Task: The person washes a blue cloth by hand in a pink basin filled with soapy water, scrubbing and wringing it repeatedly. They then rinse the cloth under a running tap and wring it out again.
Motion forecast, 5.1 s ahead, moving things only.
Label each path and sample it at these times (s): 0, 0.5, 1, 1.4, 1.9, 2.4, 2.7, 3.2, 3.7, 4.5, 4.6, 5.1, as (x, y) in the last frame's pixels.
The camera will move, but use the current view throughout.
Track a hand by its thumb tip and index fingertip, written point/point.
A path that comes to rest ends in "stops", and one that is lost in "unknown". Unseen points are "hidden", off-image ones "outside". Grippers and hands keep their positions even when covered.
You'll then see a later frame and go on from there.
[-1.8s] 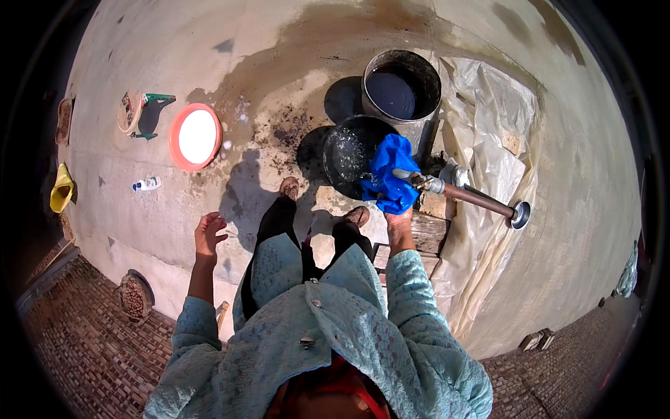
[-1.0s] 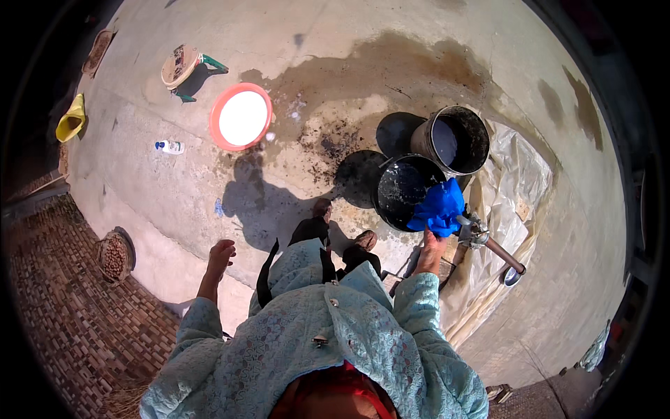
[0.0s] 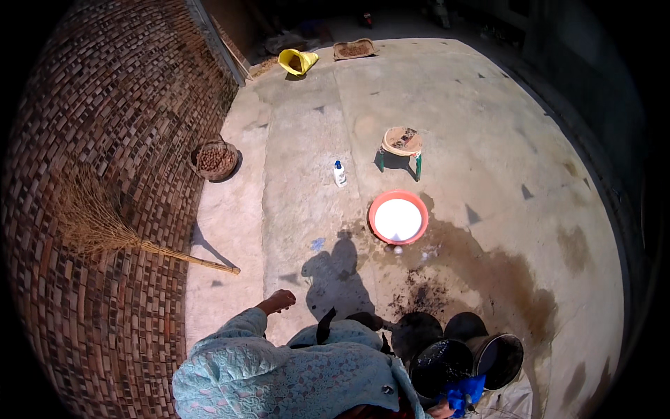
blue cloth tote bag: (464, 393) (463, 391) (460, 382) (456, 382) (455, 369) (449, 367) (454, 381) (447, 381) (450, 393) (446, 392) stops
left hand: (295, 303)/(295, 301) (297, 302)/(297, 301) (291, 290)/(290, 291) (344, 292)/(343, 294) (395, 300)/(393, 301) (403, 308)/(400, 308) (330, 272)/(330, 272) (293, 267)/(294, 267) (309, 280)/(310, 277) (306, 282)/(308, 280) stops
right hand: (460, 382)/(458, 380) (464, 381)/(460, 379) (448, 397)/(454, 396) (457, 394)/(459, 395) (458, 383)/(458, 386) (446, 379)/(447, 384) (451, 392)/(455, 396) (442, 399)/(443, 396) (438, 406)/(442, 406) stops

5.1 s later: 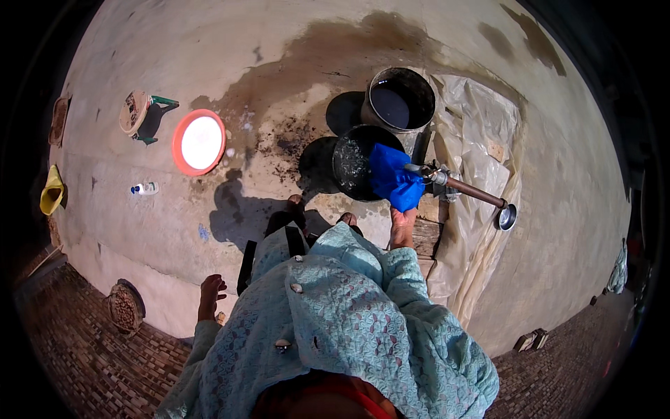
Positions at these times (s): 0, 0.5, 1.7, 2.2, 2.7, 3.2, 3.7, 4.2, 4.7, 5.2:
blue cloth tote bag: (395, 178) (399, 182) (355, 101) (280, 95) (200, 154) (131, 225) (110, 261) (98, 286) (86, 265) (95, 263)
left hand: (219, 279)/(220, 275) (224, 282)/(225, 278) (226, 292)/(228, 289) (230, 306)/(232, 302) (239, 317)/(240, 314) (177, 279)/(172, 276) (117, 285)/(117, 282) (90, 297)/(89, 294) (69, 302)/(66, 298) (83, 304)/(81, 299)
right hand: (412, 190)/(409, 183) (412, 192)/(407, 185) (374, 103)/(367, 102) (284, 81)/(294, 79) (209, 143)/(204, 135) (130, 214)/(123, 205) (89, 233)/(95, 234) (102, 211)/(99, 207) (132, 240)/(116, 218) (107, 211)/(109, 210)

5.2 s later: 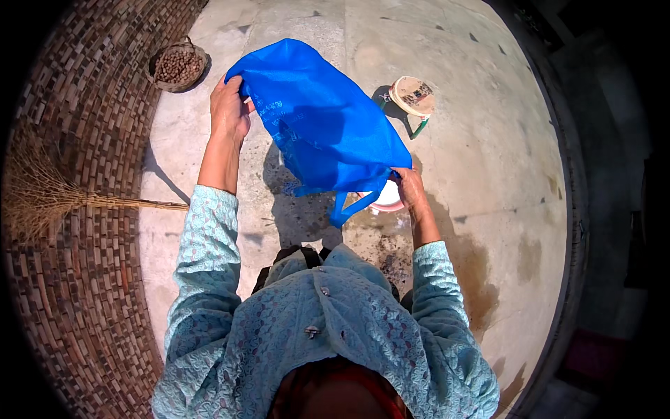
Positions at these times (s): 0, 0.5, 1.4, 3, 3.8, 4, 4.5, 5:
blue cloth tote bag: (319, 124) (342, 168) (358, 177) (353, 177) (331, 195) (334, 198) (334, 200) (357, 195)
left hand: (241, 73)/(249, 68) (286, 141)/(274, 135) (321, 185)/(317, 179) (300, 139)/(306, 144) (330, 157)/(331, 164) (332, 162)/(332, 169) (336, 165)/(336, 172) (340, 174)/(333, 180)
right hand: (391, 160)/(387, 159) (381, 138)/(376, 139) (399, 151)/(387, 147) (457, 174)/(458, 152) (353, 194)/(357, 188) (349, 196)/(348, 192) (339, 219)/(343, 203) (397, 198)/(401, 197)

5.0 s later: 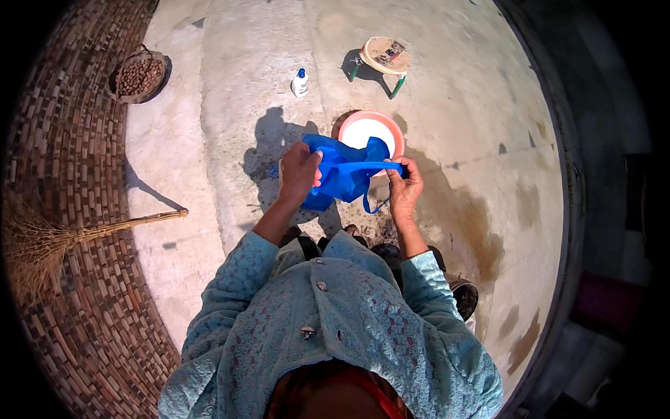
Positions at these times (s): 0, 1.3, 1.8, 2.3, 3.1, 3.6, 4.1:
blue cloth tote bag: (343, 170) (512, 234) (478, 241) (508, 218) (532, 253) (534, 253) (547, 253)
left hand: (322, 151)/(315, 158) (277, 185)/(277, 188) (277, 164)/(276, 168) (265, 168)/(264, 170) (617, 174)/(616, 181) (623, 154)/(625, 159) (623, 177)/(624, 179)
right hand: (387, 166)/(391, 163) (570, 227)/(567, 232) (534, 246)/(530, 250) (545, 260)/(545, 261) (556, 260)/(555, 263) (552, 306)/(551, 307) (557, 265)/(557, 265)

